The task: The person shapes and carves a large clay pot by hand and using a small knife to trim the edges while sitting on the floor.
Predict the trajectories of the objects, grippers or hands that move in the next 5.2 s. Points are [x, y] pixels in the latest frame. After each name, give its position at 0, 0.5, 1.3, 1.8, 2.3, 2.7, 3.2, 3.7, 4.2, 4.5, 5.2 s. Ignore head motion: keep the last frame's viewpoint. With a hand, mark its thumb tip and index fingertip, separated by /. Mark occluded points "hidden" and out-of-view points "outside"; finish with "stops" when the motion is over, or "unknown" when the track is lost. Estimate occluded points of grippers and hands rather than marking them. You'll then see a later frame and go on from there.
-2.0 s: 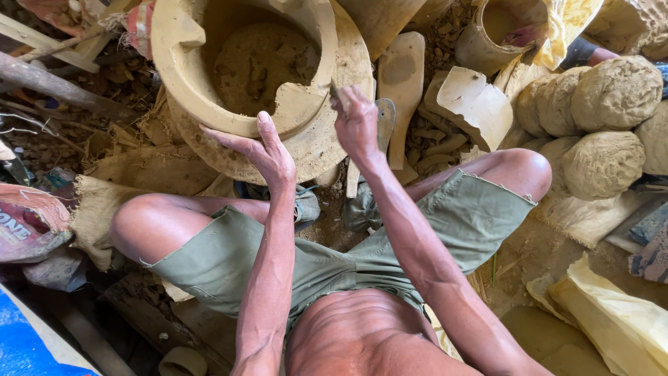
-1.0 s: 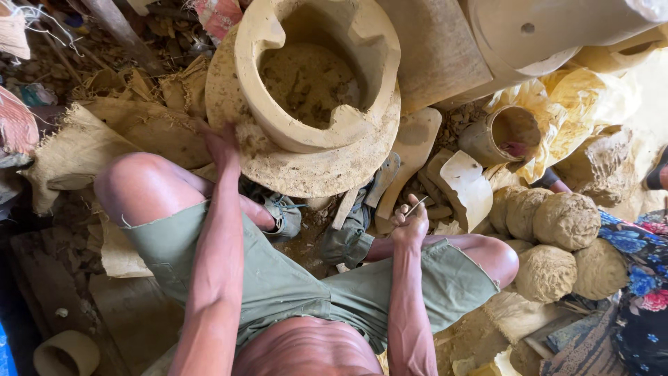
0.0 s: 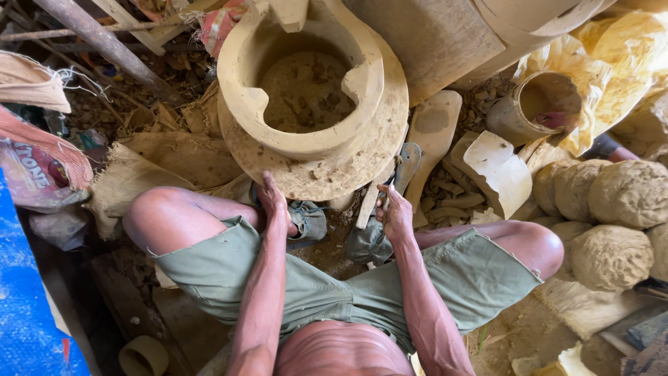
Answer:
large clay pot: [301, 78] [299, 99] [286, 102] [281, 96] [293, 95] [292, 103] [290, 94] [283, 79] [280, 79] [287, 83] [291, 85]
round pottery turntable: [313, 108] [317, 121] [322, 130] [322, 127] [323, 118] [317, 125] [322, 122] [318, 114] [316, 117] [321, 119] [318, 114]
small pointed knife: [387, 190] [369, 212] hidden hidden hidden hidden hidden hidden hidden hidden hidden
long wooden-handled trimming tool: hidden hidden hidden hidden [401, 187] [422, 203] [502, 194] [419, 156] [424, 148] [430, 149] [433, 152]
wooden paddle with narrow handle: [374, 192] [374, 192] [374, 192] [374, 192] [392, 173] [401, 194] stops
left hand: [264, 172]/[260, 175] [266, 169]/[257, 178] [275, 167]/[269, 168] [273, 166]/[264, 169] [272, 168]/[261, 173] [267, 171]/[260, 171] [258, 156]/[245, 165] [261, 160]/[261, 154] [249, 147]/[245, 146] [268, 164]/[256, 170] [243, 155]/[248, 158]
right hand: [393, 186]/[379, 188] [374, 199]/[373, 193] [397, 205]/[394, 197] [396, 189]/[401, 169] [410, 188]/[410, 182] [438, 213]/[437, 215] [468, 222]/[479, 200] [416, 165]/[428, 148] [409, 152]/[419, 124] [411, 152]/[423, 124] [415, 154]/[427, 127]

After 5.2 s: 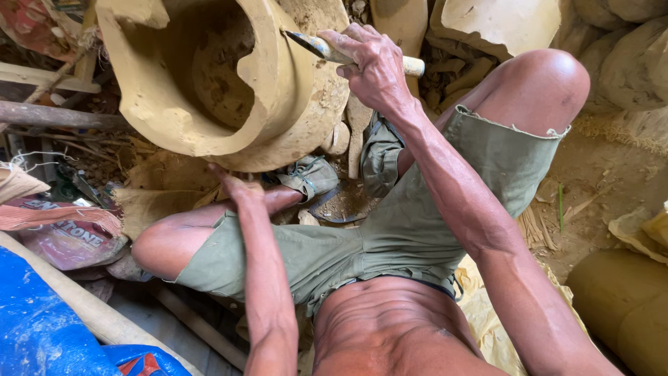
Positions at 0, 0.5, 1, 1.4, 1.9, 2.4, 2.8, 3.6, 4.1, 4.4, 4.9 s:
large clay pot: [204, 68] [209, 64] [202, 59] [204, 59] [196, 52] [191, 53] [188, 61] [188, 63] [191, 81] [193, 79] [195, 86]
round pottery turntable: [253, 75] [256, 75] [253, 77] [257, 78] [256, 76] [258, 76] [258, 77] [258, 76] [259, 83] [264, 80] [266, 83]
long wooden-handled trimming tool: [352, 54] [357, 55] [358, 62] [356, 60] [356, 64] [349, 69] [343, 72] [341, 77] [387, 71] [366, 91] hidden
left hand: [208, 165]/[224, 159] [271, 164]/[271, 163] [213, 158]/[229, 145] [262, 164]/[265, 163] [218, 162]/[228, 158] [280, 161]/[280, 157] [247, 161]/[255, 157] [313, 147]/[323, 142] [240, 160]/[240, 156] [247, 153]/[251, 150] [237, 156]/[241, 156]
right hand: [336, 70]/[322, 32] [340, 72]/[326, 34] [340, 76]/[327, 39] [340, 73]/[328, 34] [340, 79]/[329, 41] [334, 83]/[320, 46] [331, 87]/[315, 49] [326, 89]/[312, 52] [378, 76]/[377, 64] [359, 88]/[364, 73] [396, 87]/[395, 86]

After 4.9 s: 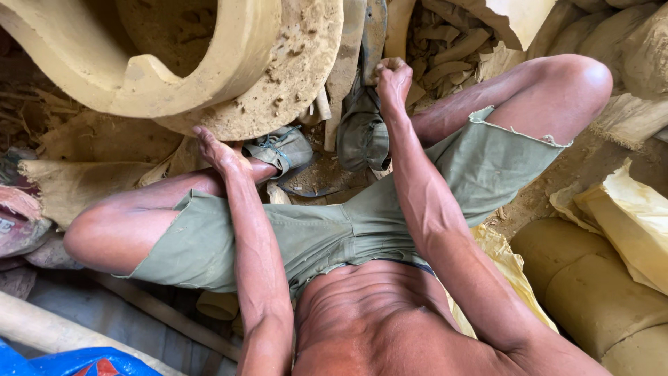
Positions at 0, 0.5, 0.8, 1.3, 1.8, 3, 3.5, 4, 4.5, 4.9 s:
large clay pot: [146, 40] [153, 37] [153, 37] [153, 37] [147, 38] outside [149, 10] [126, 8] [131, 14] [135, 20]
round pottery turntable: [238, 44] [235, 47] [235, 47] [235, 47] [222, 36] [194, 23] [203, 26] [193, 24] [194, 28] [194, 33]
L-shaped metal scraper: hidden hidden hidden hidden hidden [313, 47] [299, 41] outside outside outside
wooden paddle with narrow handle: [344, 65] [344, 65] [343, 52] [389, 31] [389, 0] stops
left hand: [193, 128]/[196, 126] [184, 129]/[182, 131] [184, 129]/[179, 130] [189, 132]/[186, 135] [187, 133]/[188, 133] [157, 117]/[167, 112] [147, 114]/[158, 108] [142, 114]/[152, 110] stops
right hand: [379, 64]/[378, 62] [348, 58]/[366, 40] [360, 42]/[355, 50] [400, 14]/[403, 16] [341, 66]/[335, 54] [310, 59]/[318, 56] [300, 34]/[312, 34] outside outside outside

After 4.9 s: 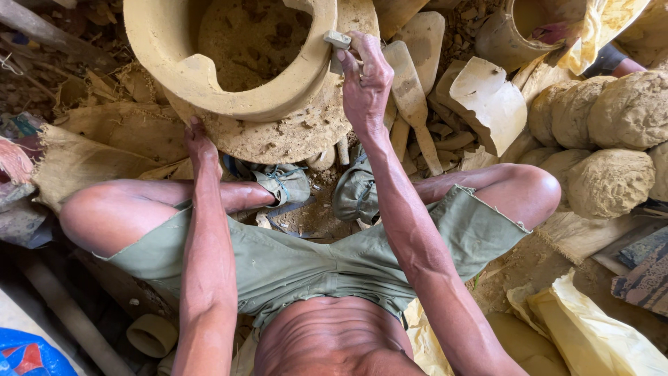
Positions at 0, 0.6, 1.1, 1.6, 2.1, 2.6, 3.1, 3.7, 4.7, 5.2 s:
large clay pot: [232, 44] [235, 46] [230, 53] [237, 51] [237, 59] [230, 50] [226, 42] [309, 34] [291, 30] [291, 31]
round pottery turntable: [269, 68] [276, 65] [281, 69] [287, 67] [290, 77] [293, 72] [294, 72] [355, 65] [350, 69] [350, 69]
small pointed knife: [342, 150] [342, 150] [342, 150] [342, 150] [342, 150] [349, 143] [356, 136] [372, 126] [350, 95] [346, 96]
L-shaped metal scraper: [337, 44] [342, 39] [346, 56] [346, 71] [401, 76] [395, 115] stops
left hand: [193, 116]/[197, 114] [230, 137]/[221, 144] [280, 144]/[279, 140] [311, 134]/[315, 131] [310, 137]/[316, 136] [274, 136]/[273, 138] [247, 129]/[242, 133] [323, 65]/[274, 17] [334, 87]/[304, 70] [332, 92]/[295, 78]
right hand: [341, 50]/[345, 33] [342, 44]/[345, 30] [341, 64]/[347, 50] [342, 79]/[349, 64] [403, 80]/[399, 79] [349, 140]/[348, 136] [348, 150]/[346, 147] [378, 141]/[378, 127] [375, 94]/[360, 99] [371, 94]/[357, 102]

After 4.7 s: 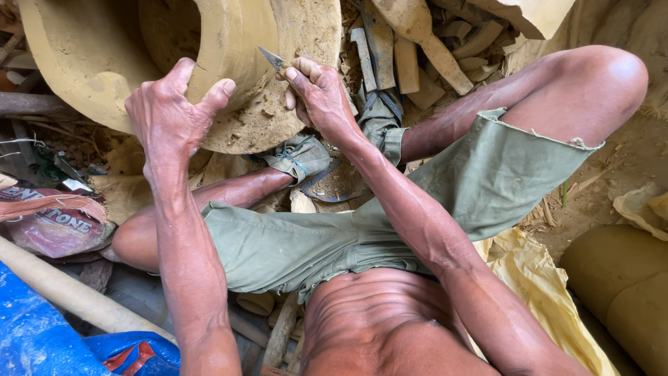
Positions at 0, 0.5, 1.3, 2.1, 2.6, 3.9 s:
small pointed knife: [282, 69] [279, 70] [266, 57] [267, 44] [268, 66] [269, 79]
left hand: [233, 87]/[195, 82] [235, 92]/[190, 96] [238, 91]/[198, 83] [247, 60]/[201, 46] [248, 28]/[188, 8] [253, 68]/[205, 58]
right hand: [287, 68]/[279, 80] [285, 70]/[278, 84] [263, 50]/[261, 72] [266, 37]/[265, 60] [267, 48]/[270, 70] [271, 72]/[273, 93]

